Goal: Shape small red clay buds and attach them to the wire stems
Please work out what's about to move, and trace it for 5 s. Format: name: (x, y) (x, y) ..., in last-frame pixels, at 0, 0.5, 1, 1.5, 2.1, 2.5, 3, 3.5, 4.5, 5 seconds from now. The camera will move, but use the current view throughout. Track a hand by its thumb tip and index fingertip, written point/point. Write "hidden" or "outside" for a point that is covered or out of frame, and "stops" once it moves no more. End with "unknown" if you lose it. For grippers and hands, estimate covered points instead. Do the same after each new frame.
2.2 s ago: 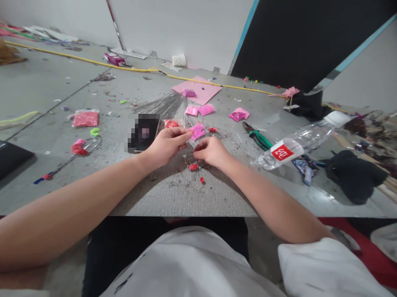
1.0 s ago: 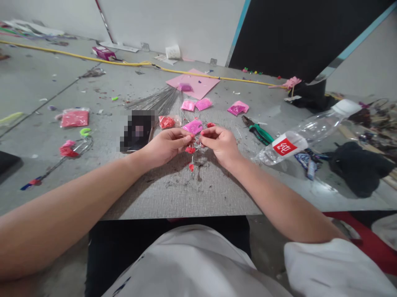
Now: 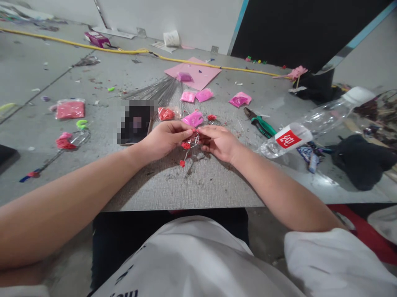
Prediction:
wire stem with red clay buds: (189, 146) (190, 147) (189, 150) (191, 150) (193, 152) (194, 152) (194, 152) (193, 151) (191, 158) (191, 156)
left hand: (196, 132)/(194, 135) (195, 135)/(193, 138) (196, 139)/(196, 141) (196, 135)/(196, 135) (198, 139)/(197, 136) (197, 139)/(195, 135) (195, 138)/(195, 135) (194, 136)/(194, 133) (196, 142)/(197, 135) (196, 141)/(196, 135)
right hand: (198, 128)/(198, 132) (200, 129)/(200, 132) (197, 137)/(202, 133) (197, 133)/(199, 132) (198, 135)/(200, 131) (198, 135)/(200, 131) (199, 135)/(198, 135) (200, 134)/(197, 131) (197, 138)/(197, 141) (196, 135)/(196, 140)

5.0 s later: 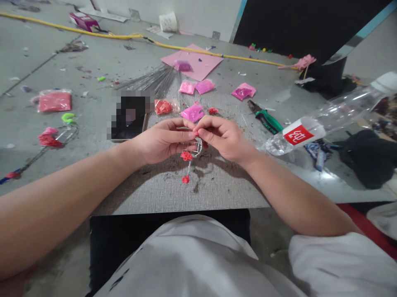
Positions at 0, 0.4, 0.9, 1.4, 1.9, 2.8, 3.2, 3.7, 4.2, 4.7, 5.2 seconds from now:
wire stem with red clay buds: (190, 154) (190, 152) (190, 151) (189, 149) (188, 152) (193, 150) (194, 149) (196, 150) (195, 150) (200, 148) (206, 146)
left hand: (196, 137)/(196, 130) (197, 135)/(195, 129) (198, 133)/(193, 129) (195, 133)/(193, 127) (196, 135)/(191, 129) (196, 134)/(191, 129) (198, 136)/(195, 133) (197, 135)/(195, 132) (196, 137)/(195, 136) (191, 133)/(192, 131) (175, 129)/(171, 124)
right hand: (196, 131)/(196, 136) (198, 131)/(196, 134) (198, 128)/(197, 130) (199, 130)/(198, 129) (200, 131)/(199, 134) (197, 135)/(198, 133) (197, 132)/(197, 134) (199, 135)/(194, 135) (198, 135)/(197, 141) (197, 132)/(194, 135) (210, 118)/(212, 128)

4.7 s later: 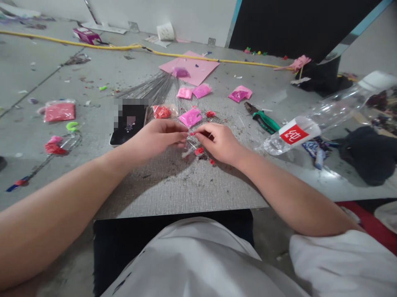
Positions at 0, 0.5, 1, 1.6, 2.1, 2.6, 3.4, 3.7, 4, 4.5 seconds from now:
wire stem with red clay buds: (198, 150) (204, 148) (204, 148) (203, 139) (202, 138) stops
lump of red clay: hidden (165, 128) (167, 118) (170, 120) (192, 146) (192, 150) (170, 138) stops
left hand: (189, 136)/(190, 134) (174, 133)/(170, 129) (173, 123)/(173, 120) (176, 126)/(175, 121) (200, 151)/(198, 153) (197, 154)/(193, 158) (178, 140)/(171, 143) (177, 140)/(166, 144) (177, 142)/(174, 144) (179, 141)/(170, 147)
right hand: (195, 135)/(193, 138) (208, 121)/(210, 130) (223, 162)/(227, 157) (222, 138)/(221, 132) (200, 148)/(198, 149) (200, 155)/(196, 156) (202, 150)/(199, 151) (194, 165)/(197, 166) (196, 161)/(188, 161) (186, 170)/(187, 169)

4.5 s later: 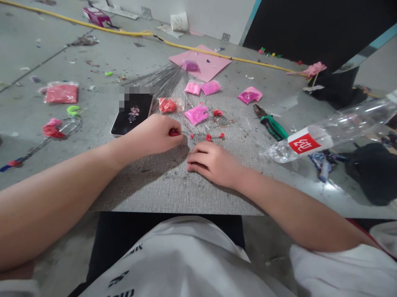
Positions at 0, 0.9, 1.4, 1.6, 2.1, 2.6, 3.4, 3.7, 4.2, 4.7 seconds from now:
lump of red clay: (174, 132) (174, 133) (190, 154) hidden hidden hidden (166, 127) (166, 135) stops
left hand: (182, 137)/(172, 143) (185, 136)/(179, 133) (204, 145)/(202, 152) (203, 147)/(202, 151) (202, 148)/(200, 153) (193, 145)/(192, 148) (173, 131)/(160, 134) (170, 136)/(154, 141) (162, 144)/(158, 151) (168, 132)/(161, 136)
right hand: (186, 169)/(188, 167) (192, 162)/(192, 164) (207, 147)/(204, 145) (208, 148)/(204, 147) (205, 149)/(202, 149) (207, 148)/(210, 152) (194, 168)/(196, 168) stops

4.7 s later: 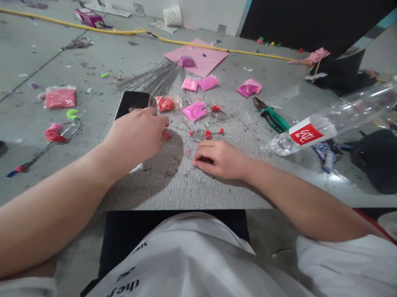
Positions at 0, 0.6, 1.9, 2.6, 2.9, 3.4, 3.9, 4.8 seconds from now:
left hand: (166, 130)/(159, 134) (170, 132)/(165, 138) (133, 119)/(108, 120) unknown
right hand: (195, 163)/(196, 165) (197, 161)/(196, 164) (194, 163)/(195, 164) (196, 161)/(194, 164) (199, 157)/(191, 159) (197, 155)/(188, 155) (191, 155)/(184, 156) (187, 161)/(189, 163)

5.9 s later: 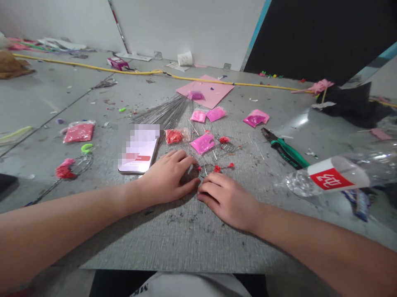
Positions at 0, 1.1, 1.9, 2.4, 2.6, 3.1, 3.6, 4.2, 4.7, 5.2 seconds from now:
lump of red clay: hidden hidden (181, 172) (192, 180) (193, 174) (197, 180) (200, 184) (198, 183) (197, 182) (184, 162)
left hand: (197, 180)/(195, 168) (196, 171)/(195, 169) (193, 172)/(192, 162) (202, 185)/(195, 178) (202, 181)/(199, 171) (201, 189)/(200, 179) (201, 197)/(201, 184) (201, 191)/(204, 182) (201, 190)/(201, 181) (185, 168)/(189, 150)
right hand: (199, 197)/(200, 199) (197, 195)/(200, 195) (206, 189)/(198, 188) (210, 193)/(206, 191) (207, 193)/(205, 188) (207, 190)/(207, 187) (208, 192)/(205, 189) (209, 192)/(206, 192) (212, 190)/(213, 192) (209, 191)/(209, 190)

